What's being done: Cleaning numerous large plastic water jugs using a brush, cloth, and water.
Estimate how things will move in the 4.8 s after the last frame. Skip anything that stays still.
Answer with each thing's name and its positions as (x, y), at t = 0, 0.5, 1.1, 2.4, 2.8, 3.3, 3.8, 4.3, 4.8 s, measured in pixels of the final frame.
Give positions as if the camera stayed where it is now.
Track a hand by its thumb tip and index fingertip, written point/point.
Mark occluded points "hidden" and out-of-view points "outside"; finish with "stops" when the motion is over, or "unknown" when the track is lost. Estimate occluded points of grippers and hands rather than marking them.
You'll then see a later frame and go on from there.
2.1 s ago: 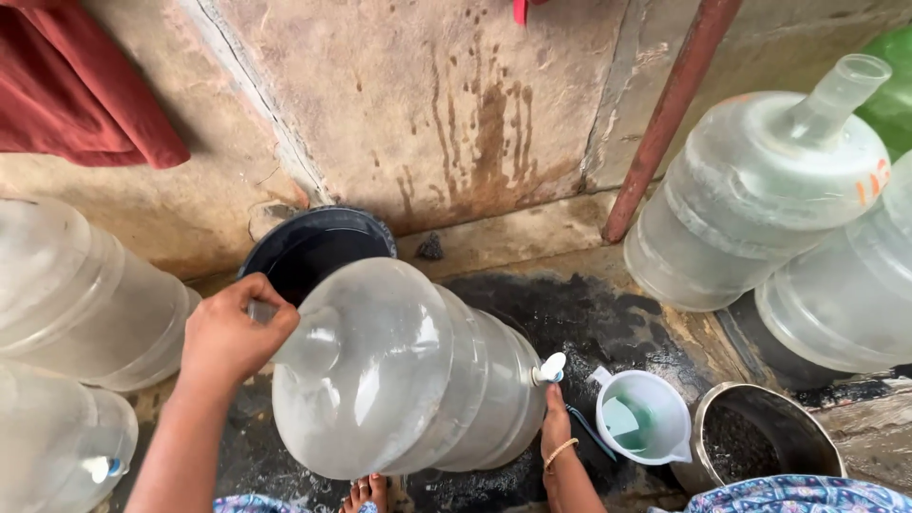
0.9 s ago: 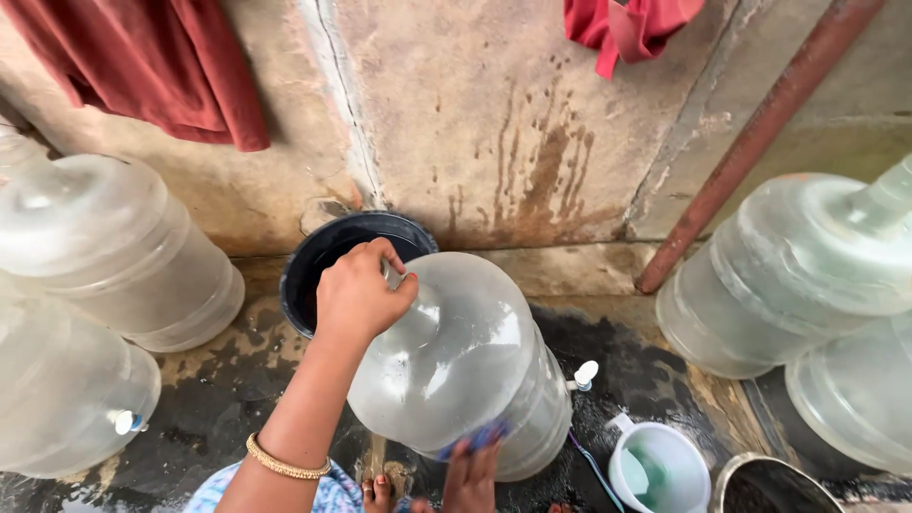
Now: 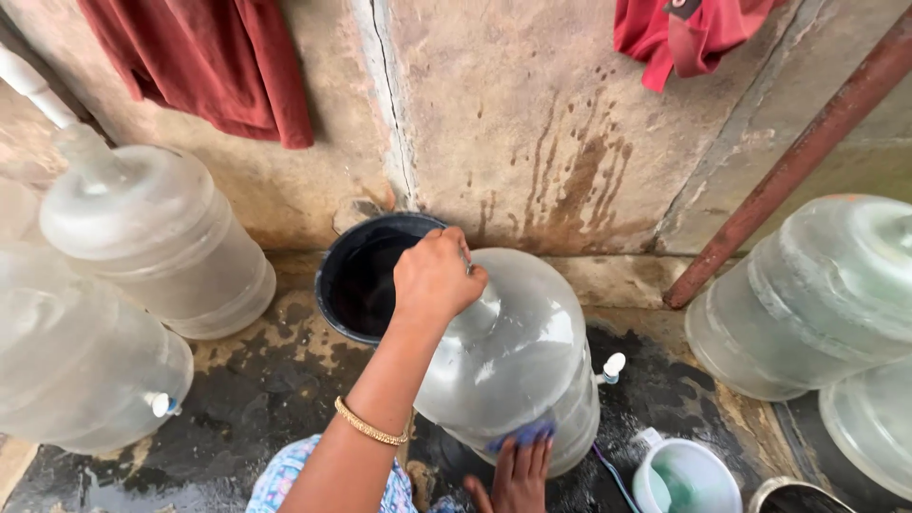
large clear plastic water jug with tap: (506, 359) (492, 366) (506, 362) (494, 364) (492, 382) (496, 371) (500, 377) stops
small blue scrubbing cloth: (523, 435) (586, 416) (599, 419) (584, 429) (604, 439) (564, 393) (567, 418) (591, 385) (512, 443)
left hand: (477, 273)/(460, 262) (454, 285)/(434, 273) (448, 293)/(428, 279) (439, 301)/(423, 285) (433, 295)/(408, 280) (432, 290)/(404, 275) (441, 294)/(415, 277) stops
right hand: (478, 476)/(530, 431) (562, 437)/(589, 405) (564, 424)/(587, 403) (568, 448)/(575, 442) (627, 428)/(592, 420) (574, 412)/(579, 379) (577, 425)/(586, 391) (601, 394)/(582, 376) (489, 463)/(538, 415)

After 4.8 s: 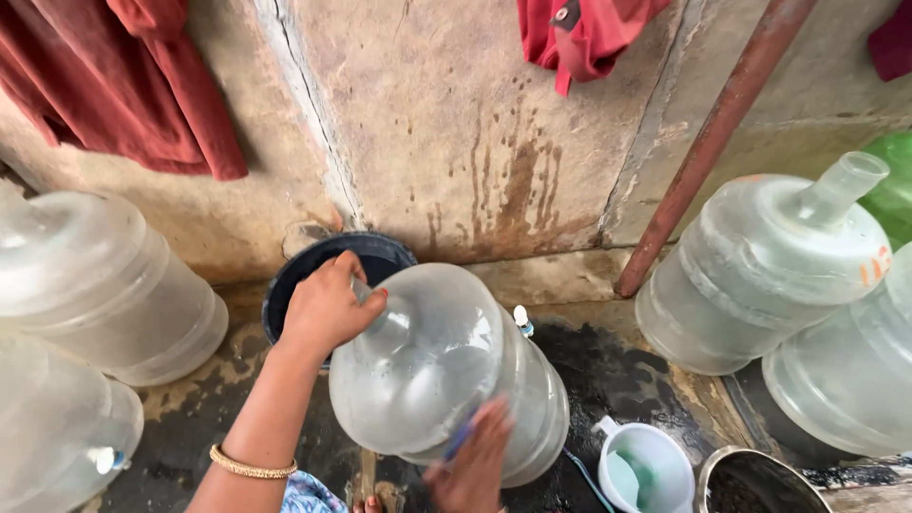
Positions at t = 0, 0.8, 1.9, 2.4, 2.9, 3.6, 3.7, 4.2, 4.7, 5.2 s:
large clear plastic water jug with tap: (442, 373) (451, 362) (460, 359) (459, 351) (452, 351) (448, 337) (449, 338) (443, 322) (430, 328) (431, 343)
small blue scrubbing cloth: (462, 435) (548, 374) (531, 375) (526, 440) (505, 405) (493, 362) (501, 364) (512, 317) (463, 251) (472, 281)
left hand: (382, 295)/(356, 279) (362, 294)/(337, 281) (369, 296)/(339, 286) (369, 293)/(338, 283) (375, 283)/(347, 276) (391, 276)/(363, 266) (394, 275)/(366, 266) (434, 281)/(416, 260) (446, 282)/(430, 261) (456, 292)/(444, 277)
right hand: (440, 457)/(486, 404) (550, 379)/(549, 355) (551, 396)/(546, 373) (546, 510)/(548, 496) (488, 416)/(535, 390) (454, 414)/(501, 363) (461, 406)/(508, 360) (485, 362)/(510, 323) (472, 281)/(470, 247) (454, 325)/(437, 289)

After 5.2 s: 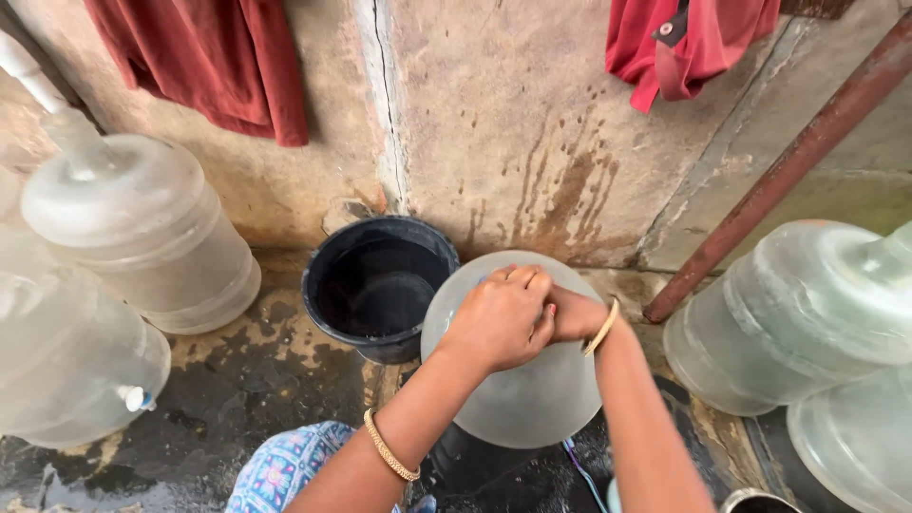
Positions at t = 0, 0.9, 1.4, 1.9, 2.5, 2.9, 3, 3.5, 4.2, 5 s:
large clear plastic water jug with tap: (516, 356) (530, 362) (559, 367) (560, 362) (552, 366) (545, 369) (544, 372) (540, 386) (523, 377) (515, 369)
small blue scrubbing cloth: (555, 297) (571, 362) (570, 447) (592, 382) (588, 344) (584, 352) (588, 366) (607, 430) (577, 370) (535, 347)
left hand: (548, 308)/(536, 290) (546, 335)/(537, 326) (524, 320)/(518, 315) (494, 333)/(480, 316) (463, 340)/(458, 329) (453, 334)/(446, 325) (454, 335)/(448, 327) (474, 310)/(459, 294) (462, 310)/(441, 291) (453, 290)/(433, 277)
right hand: (523, 338)/(509, 298) (539, 392)/(561, 354) (533, 466)/(583, 427) (608, 420)/(602, 360) (598, 356)/(583, 343) (603, 367)/(592, 353) (616, 383)/(607, 379) (627, 409)/(600, 417) (589, 384)/(567, 378) (562, 430)/(561, 387)

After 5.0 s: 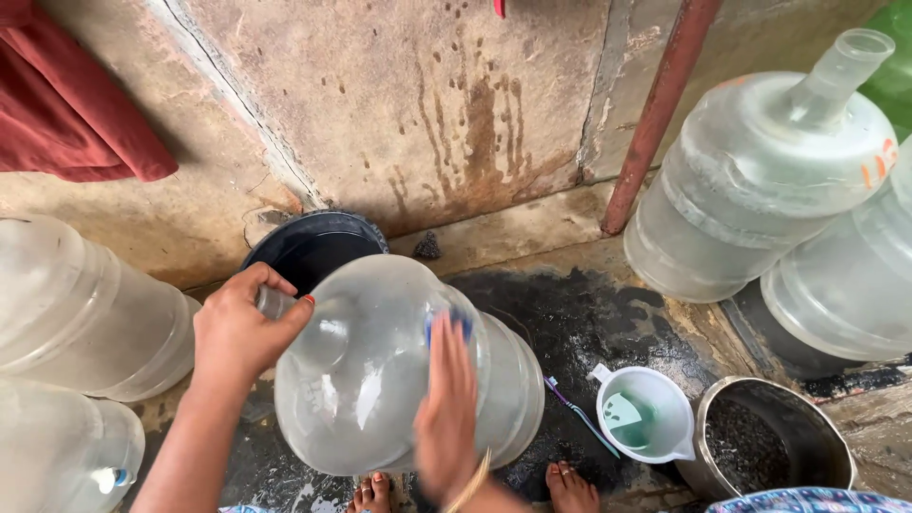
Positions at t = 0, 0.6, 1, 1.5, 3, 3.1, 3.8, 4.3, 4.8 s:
large clear plastic water jug with tap: (403, 368) (398, 358) (391, 360) (381, 359) (375, 368) (374, 363) (368, 357) (372, 359) (377, 365)
small blue scrubbing cloth: (445, 328) (443, 427) (420, 354) (434, 281) hidden (453, 314) (471, 317) (447, 357) (441, 377)
left hand: (308, 307)/(284, 299) (326, 294)/(302, 283) (321, 290)/(299, 283) (292, 301)/(272, 296) (280, 335)/(266, 322) (281, 335)/(267, 322) (265, 316)/(251, 309) (270, 310)/(256, 304) (277, 312)/(263, 305)
right hand: (484, 407)/(484, 359) (416, 450)/(409, 437) (429, 351)/(444, 304) (439, 277)/(434, 266) (503, 324)/(498, 321) (461, 302)/(451, 287) (480, 324)/(478, 303) (455, 371)/(467, 330) (454, 392)/(470, 343)

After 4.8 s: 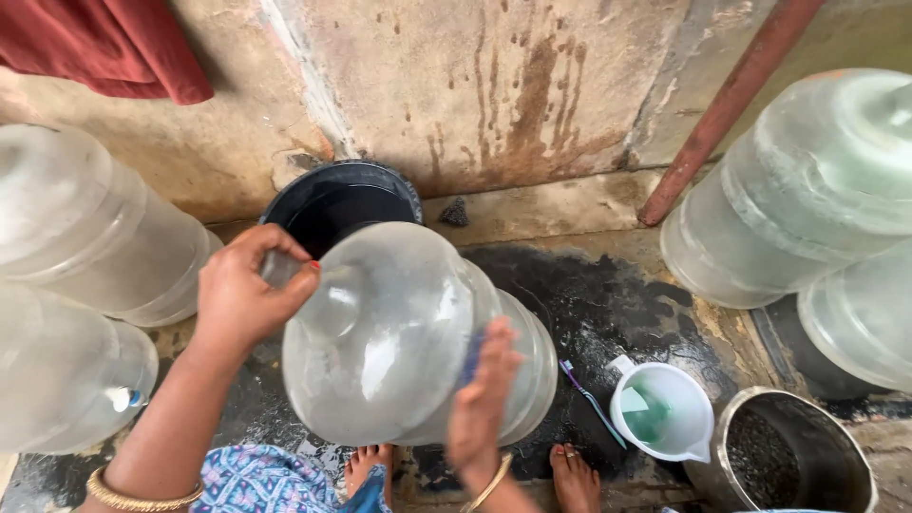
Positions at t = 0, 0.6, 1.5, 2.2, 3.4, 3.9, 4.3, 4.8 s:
large clear plastic water jug with tap: (410, 338) (434, 345) (425, 347) (435, 342) (436, 341) (440, 333) stops
small blue scrubbing cloth: (473, 358) (464, 345) (449, 324) (512, 315) (577, 353) (544, 365) (466, 372) (451, 366)
left hand: (311, 269)/(295, 260) (319, 281)/(280, 267) (310, 293)/(271, 271) (308, 294)/(270, 273) (307, 289)/(263, 277) (311, 286)/(265, 274) (315, 283)/(267, 271) (315, 280)/(268, 270)
right hand: (487, 376)/(505, 325) (594, 337)/(573, 340) (472, 339)/(480, 289) (519, 345)/(531, 311) (565, 349)/(586, 341) (519, 393)/(552, 358) (455, 420)/(496, 357) (443, 444)/(484, 352)

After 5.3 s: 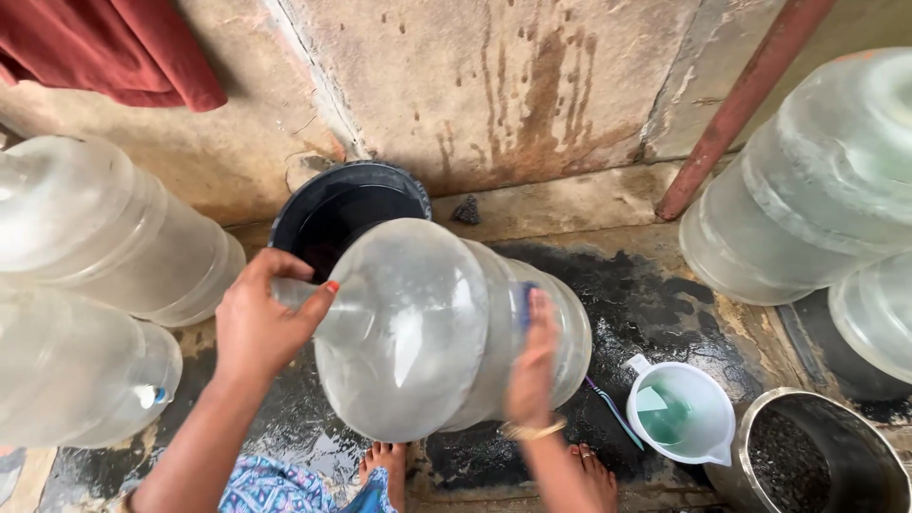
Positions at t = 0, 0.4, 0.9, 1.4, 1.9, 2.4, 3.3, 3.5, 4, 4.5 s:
large clear plastic water jug with tap: (443, 331) (443, 332) (431, 351) (426, 365) (442, 349) (455, 339) (457, 329) (458, 330) (455, 339) (458, 342)
small blue scrubbing cloth: (524, 305) (472, 272) (399, 362) (482, 427) (514, 310) (527, 302) (549, 291) (553, 293) (561, 297) (609, 338)
left hand: (328, 289)/(299, 275) (330, 294)/(312, 285) (349, 301)/(334, 296) (340, 290)/(326, 289) (340, 284)/(326, 280) (338, 291)/(323, 286) (325, 297)/(309, 289) (335, 310)/(313, 280) (340, 309)/(296, 287) (342, 293)/(306, 279)
right hand: (542, 352)/(544, 304) (476, 307)/(471, 267) (397, 391)/(404, 333) (469, 446)/(502, 395) (527, 333)/(532, 291) (579, 330)/(572, 337) (544, 314)/(558, 283) (609, 330)/(607, 333) (583, 296)/(561, 292) (594, 325)/(584, 331)

